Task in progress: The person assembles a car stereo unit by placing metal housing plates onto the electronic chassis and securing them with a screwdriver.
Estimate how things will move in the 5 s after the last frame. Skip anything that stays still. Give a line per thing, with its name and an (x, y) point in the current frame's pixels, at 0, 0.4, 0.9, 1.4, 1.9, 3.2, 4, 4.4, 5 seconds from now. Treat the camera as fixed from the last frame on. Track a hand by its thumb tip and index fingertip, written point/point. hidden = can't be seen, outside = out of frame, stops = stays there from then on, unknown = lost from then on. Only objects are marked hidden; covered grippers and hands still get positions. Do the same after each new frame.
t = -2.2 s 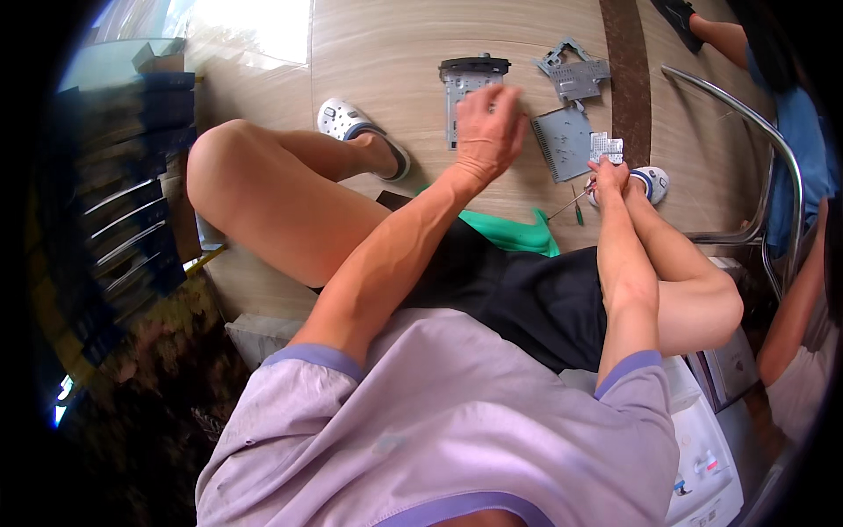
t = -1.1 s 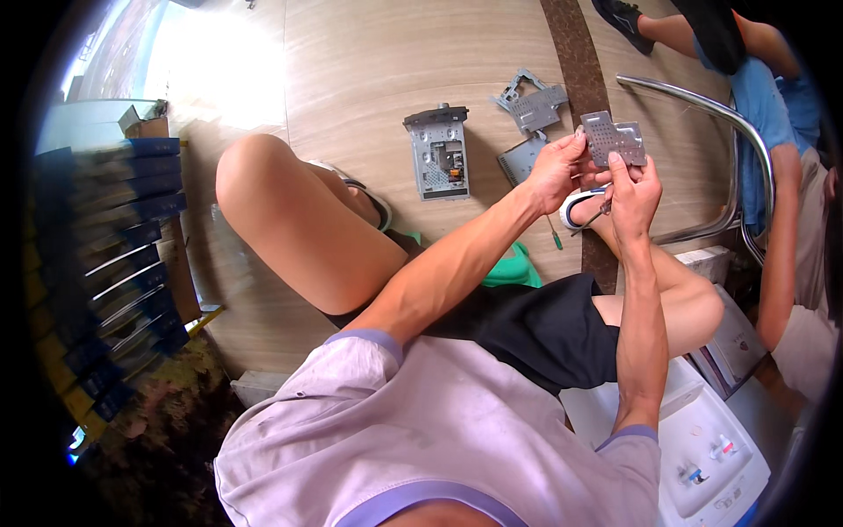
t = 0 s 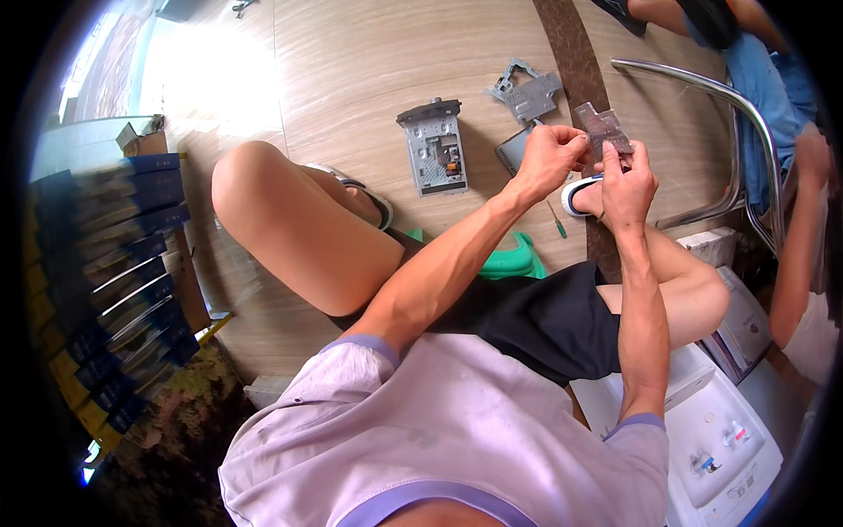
small perforated metal plate: (602, 130) (659, 122) (695, 130) (697, 121) (625, 142) (575, 122) (579, 125) (571, 128) (571, 128)
red-handled screwdriver: (613, 207) (624, 203) (658, 205) (657, 199) (599, 198) (565, 162) (591, 159) (604, 143) (529, 173)
left hand: (586, 135)/(588, 143) (546, 153)/(547, 161) (526, 163)/(527, 171) (528, 158)/(529, 166) (506, 157)/(502, 151) (398, 150)/(393, 124) (373, 133)/(369, 105) (381, 117)/(363, 103) (385, 99)/(368, 89)
right hand: (605, 142)/(613, 141) (641, 136)/(644, 139) (681, 150)/(678, 156) (685, 145)/(682, 151) (617, 143)/(617, 147) (579, 129)/(578, 130) (596, 131)/(596, 132) (608, 99)/(607, 101) (484, 116)/(490, 124)

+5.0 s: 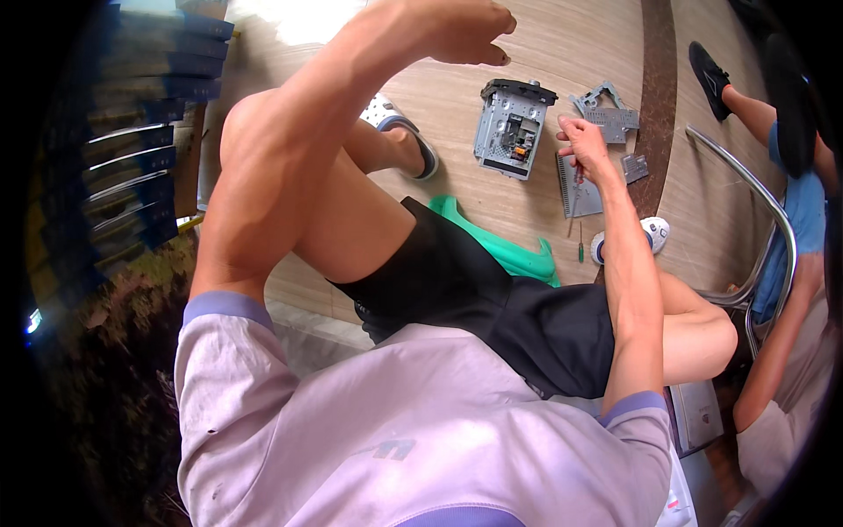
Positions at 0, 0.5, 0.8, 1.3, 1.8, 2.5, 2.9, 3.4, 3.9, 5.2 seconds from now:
car stereo chassis with black faceplate: (512, 128) (508, 127) (511, 127) (527, 102) (591, 49) (695, 46) (700, 61) (690, 65) (685, 52) (598, 51)
red-handled screwdriver: (577, 187) (548, 195) (556, 209) (551, 184) (604, 164) (659, 204) hidden hidden hidden hidden
left hand: (501, 56)/(484, 39) (504, 56)/(488, 40) (513, 56)/(498, 40) (483, 12)/outside outside outside outside outside/(643, 12) outside/(632, 7) (590, 75)/outside
right hand: (560, 118)/(559, 127) (512, 128)/(529, 129) (516, 134)/(531, 131) (561, 112)/(554, 116) (636, 78)/(632, 85) (726, 114)/(704, 82) (726, 131)/(702, 95) (712, 130)/(694, 100) (702, 124)/(687, 94) (561, 120)/(565, 130)

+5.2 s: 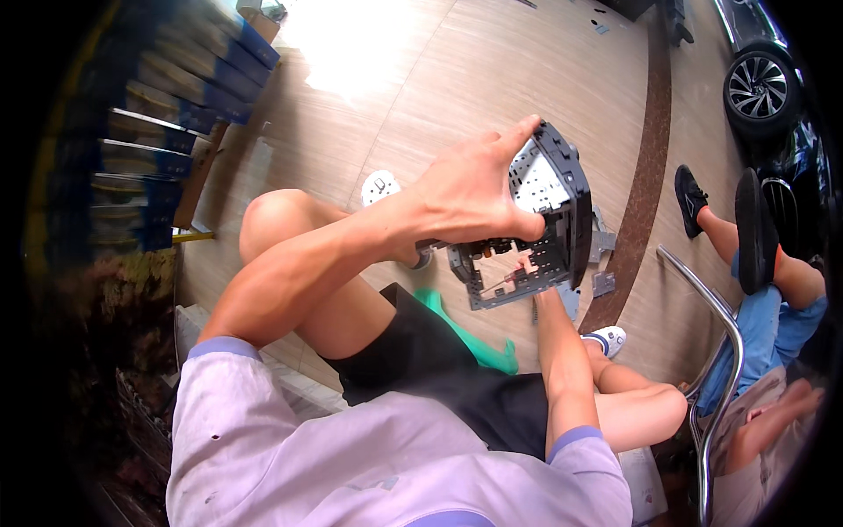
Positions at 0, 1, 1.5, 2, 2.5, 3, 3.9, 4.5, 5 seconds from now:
car stereo chassis with black faceplate: (524, 217) (536, 338) (526, 249) (517, 242) (562, 228) (553, 239) (582, 227) (589, 259) (580, 266)
small green-handled screwdriver: (529, 346) (529, 346) (529, 346) (546, 362) (565, 379) (631, 299) (665, 271) (721, 317) (708, 324)
left hand: (531, 222)/(520, 119) (526, 341)/(568, 281) (561, 247)/(551, 199) (524, 251)/(507, 173) (557, 248)/(553, 160) (564, 245)/(537, 176) (601, 222)/(575, 166) (587, 174)/(576, 195) (578, 172)/(580, 203)
right hand: (530, 231)/(533, 239) (557, 394)/(609, 283) (564, 345)/(569, 348) (531, 347)/(534, 344) (565, 371)/(567, 377) (621, 305)/(614, 283) (646, 279)/(639, 260) (704, 323)/(707, 302) (681, 322)/(687, 298)

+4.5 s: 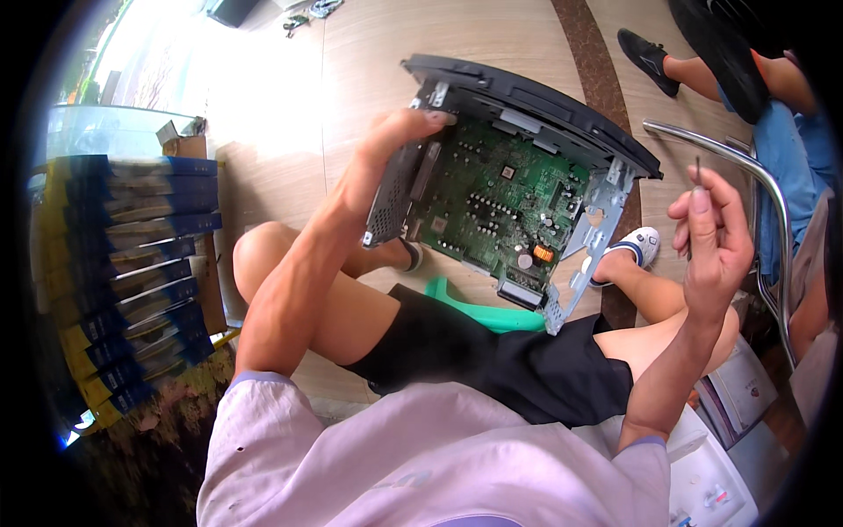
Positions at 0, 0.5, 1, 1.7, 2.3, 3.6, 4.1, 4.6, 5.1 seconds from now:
car stereo chassis with black faceplate: (507, 191) (512, 202) (507, 204) (500, 210) (494, 209) (481, 388) (474, 397) stops
small green-handled screwdriver: (698, 177) (670, 195) (653, 200) (656, 190) (642, 173) hidden hidden hidden (603, 329)
left hand: (433, 114)/(462, 134) (433, 116)/(478, 137) (436, 123)/(496, 144) (430, 126)/(470, 143) (427, 129)/(466, 145) (406, 367)/(431, 354) (409, 364)/(415, 377) (503, 375)/(516, 318) (508, 364)/(510, 316)
right hand: (700, 191)/(692, 161) (662, 206)/(657, 171) (661, 194)/(659, 152) (656, 199)/(646, 162) (647, 180)/(636, 147) (575, 346)/(573, 310) (557, 353)/(559, 328) (559, 354)/(559, 330) (610, 345)/(603, 319)

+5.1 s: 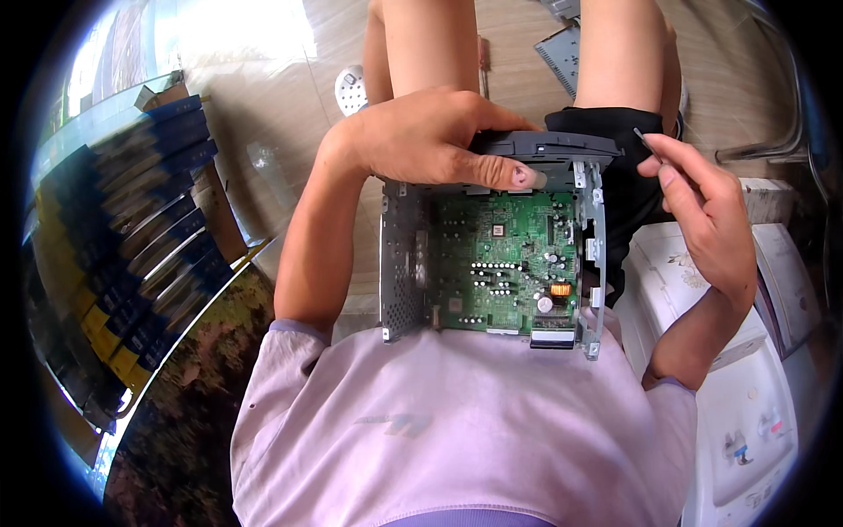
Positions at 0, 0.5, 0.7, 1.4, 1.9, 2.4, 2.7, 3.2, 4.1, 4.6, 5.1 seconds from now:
small green-handled screwdriver: (648, 145) (611, 181) (624, 175) (624, 168) (626, 167) (623, 168) (618, 163) (613, 166) (604, 171) (606, 169) (598, 167)
right hand: (659, 173)/(645, 142) (633, 190)/(620, 169) (648, 189)/(634, 168) (644, 182)/(632, 160) (647, 178)/(637, 158) (638, 169)/(635, 156) (633, 172)/(633, 159) (614, 168)/(612, 155) (635, 188)/(619, 167) (639, 190)/(623, 164) (629, 191)/(613, 164)

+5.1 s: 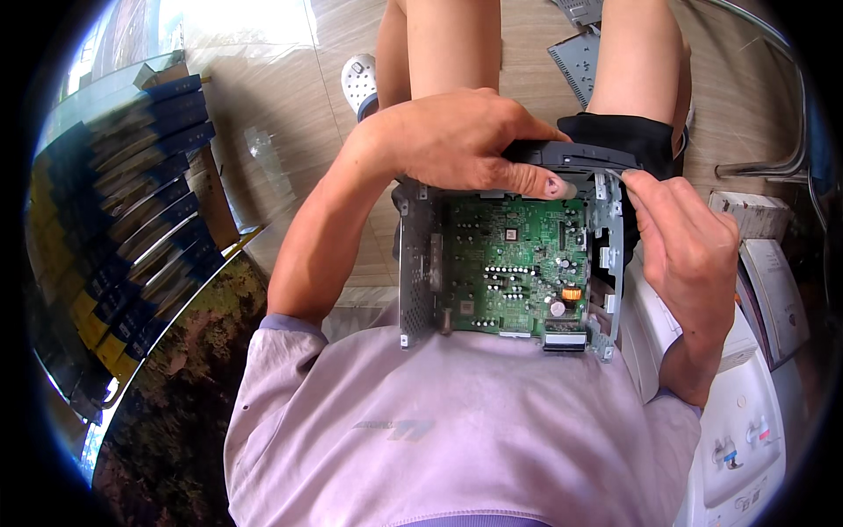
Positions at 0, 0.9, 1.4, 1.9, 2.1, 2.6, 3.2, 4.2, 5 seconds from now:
small green-handled screwdriver: (616, 177) (613, 174) (606, 171) (592, 168) (590, 167) (589, 165) (582, 159) (597, 170) (605, 153)
left hand: (563, 200)/(558, 148) (567, 196)/(561, 146) (565, 194)/(559, 150) (572, 192)/(556, 155) (572, 189)/(554, 153) (571, 185)/(550, 153) (567, 180)/(535, 155) (498, 196)/(482, 154) (494, 199)/(480, 157)
right hand: (644, 203)/(633, 175) (642, 200)/(627, 174) (639, 197)/(622, 171) (627, 195)/(608, 167) (621, 187)/(608, 165) (617, 180)/(607, 163) (612, 172)/(599, 156) (621, 184)/(610, 164) (632, 175)/(621, 155)

